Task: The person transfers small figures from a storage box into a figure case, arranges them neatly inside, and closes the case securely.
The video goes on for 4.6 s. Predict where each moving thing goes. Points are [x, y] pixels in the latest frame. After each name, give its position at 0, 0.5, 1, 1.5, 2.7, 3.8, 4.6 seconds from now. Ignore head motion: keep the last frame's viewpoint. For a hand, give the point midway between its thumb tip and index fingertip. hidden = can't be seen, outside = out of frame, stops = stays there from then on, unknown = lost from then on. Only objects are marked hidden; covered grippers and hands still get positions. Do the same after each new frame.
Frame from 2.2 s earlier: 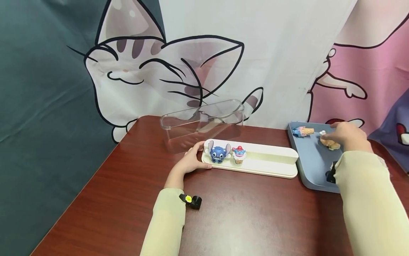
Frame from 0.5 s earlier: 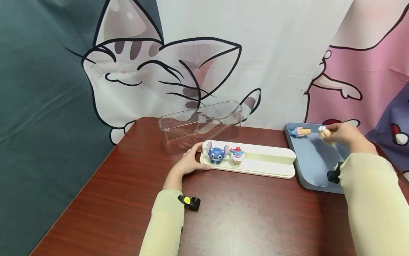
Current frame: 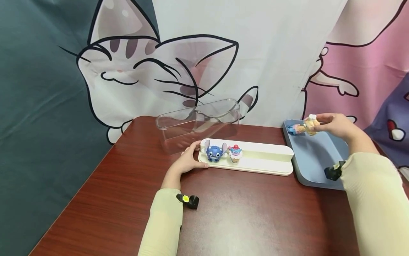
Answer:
yellow dog figure with white hat: [311, 125] [302, 124] [296, 124] [286, 123] [265, 136] [256, 151] [255, 156]
right hand: [315, 123] [308, 122] [301, 122] [290, 122] [269, 136] [260, 150] [260, 154]

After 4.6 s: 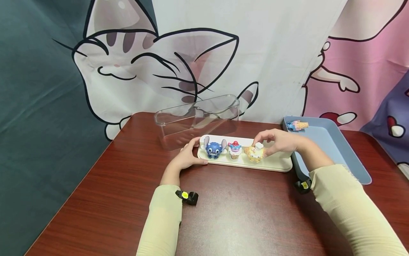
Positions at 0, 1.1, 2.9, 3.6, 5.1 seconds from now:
right hand: [259, 151] [258, 154] [260, 141] [295, 124] [298, 128]

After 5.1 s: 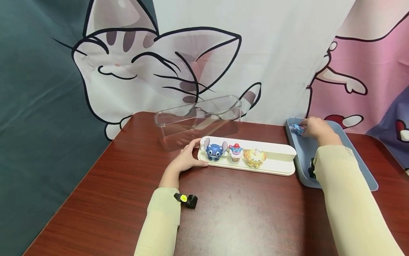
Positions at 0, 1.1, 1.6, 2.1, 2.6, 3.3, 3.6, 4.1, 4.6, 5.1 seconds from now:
blue and pink ice cream cone figure: [298, 129] [305, 118] [303, 117] [300, 116] [294, 119] [291, 128] [287, 136] [283, 146] [279, 153] [276, 156]
right hand: [302, 130] [307, 120] [306, 118] [303, 118] [299, 121] [295, 130] [291, 139] [286, 148] [285, 154] [282, 157]

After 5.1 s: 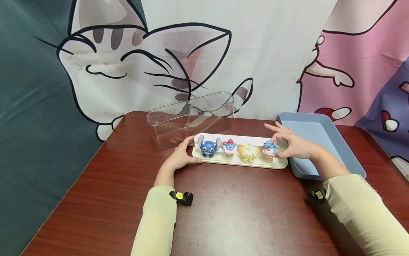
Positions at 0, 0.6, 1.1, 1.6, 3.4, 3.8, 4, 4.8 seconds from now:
left hand: [199, 149] [199, 148] [199, 148] [199, 148] [150, 109] [154, 122] [159, 124] [159, 119]
right hand: [274, 152] [277, 154] [278, 155] [279, 154] [316, 126] [316, 129] [313, 127] [295, 124]

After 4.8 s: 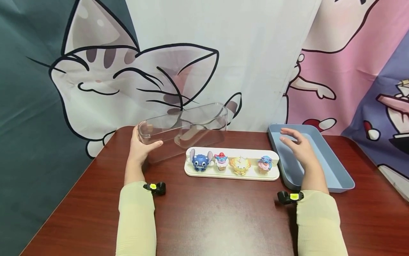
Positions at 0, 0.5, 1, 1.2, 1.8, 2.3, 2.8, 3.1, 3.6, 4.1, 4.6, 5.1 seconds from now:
clear plastic case cover: [183, 131] [183, 114] [195, 111] [205, 113] [232, 125] [234, 130] [235, 137] [235, 139] [235, 140] stops
left hand: [151, 132] [146, 121] [154, 116] [161, 116] [182, 120] [186, 121] [188, 125] [189, 128] [190, 130] [191, 132] stops
right hand: [284, 135] [287, 132] [288, 126] [289, 123] [287, 119] [286, 123] [285, 131] [285, 134] [284, 137] stops

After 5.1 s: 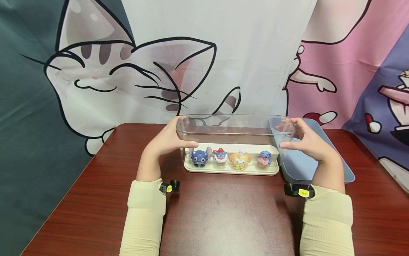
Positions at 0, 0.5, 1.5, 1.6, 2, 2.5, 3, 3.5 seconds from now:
yellow dog figure with white hat: [240, 161] [240, 161] [240, 161] [240, 161] [240, 161] [240, 161] [239, 159] [237, 143]
blue and pink ice cream cone figure: [265, 159] [265, 159] [265, 159] [265, 159] [265, 159] [265, 159] [263, 157] [259, 142]
clear plastic case cover: [235, 139] [234, 141] [234, 145] [234, 145] [234, 146] [234, 147] [234, 146] [231, 132]
cream stepped case base: [231, 159] [231, 159] [231, 159] [231, 159] [231, 159] [231, 159] [231, 157] [229, 143]
left hand: [191, 131] [192, 133] [191, 137] [191, 137] [191, 138] [191, 139] [191, 138] [191, 125]
right hand: [283, 134] [283, 136] [281, 141] [281, 141] [280, 142] [280, 143] [279, 141] [271, 129]

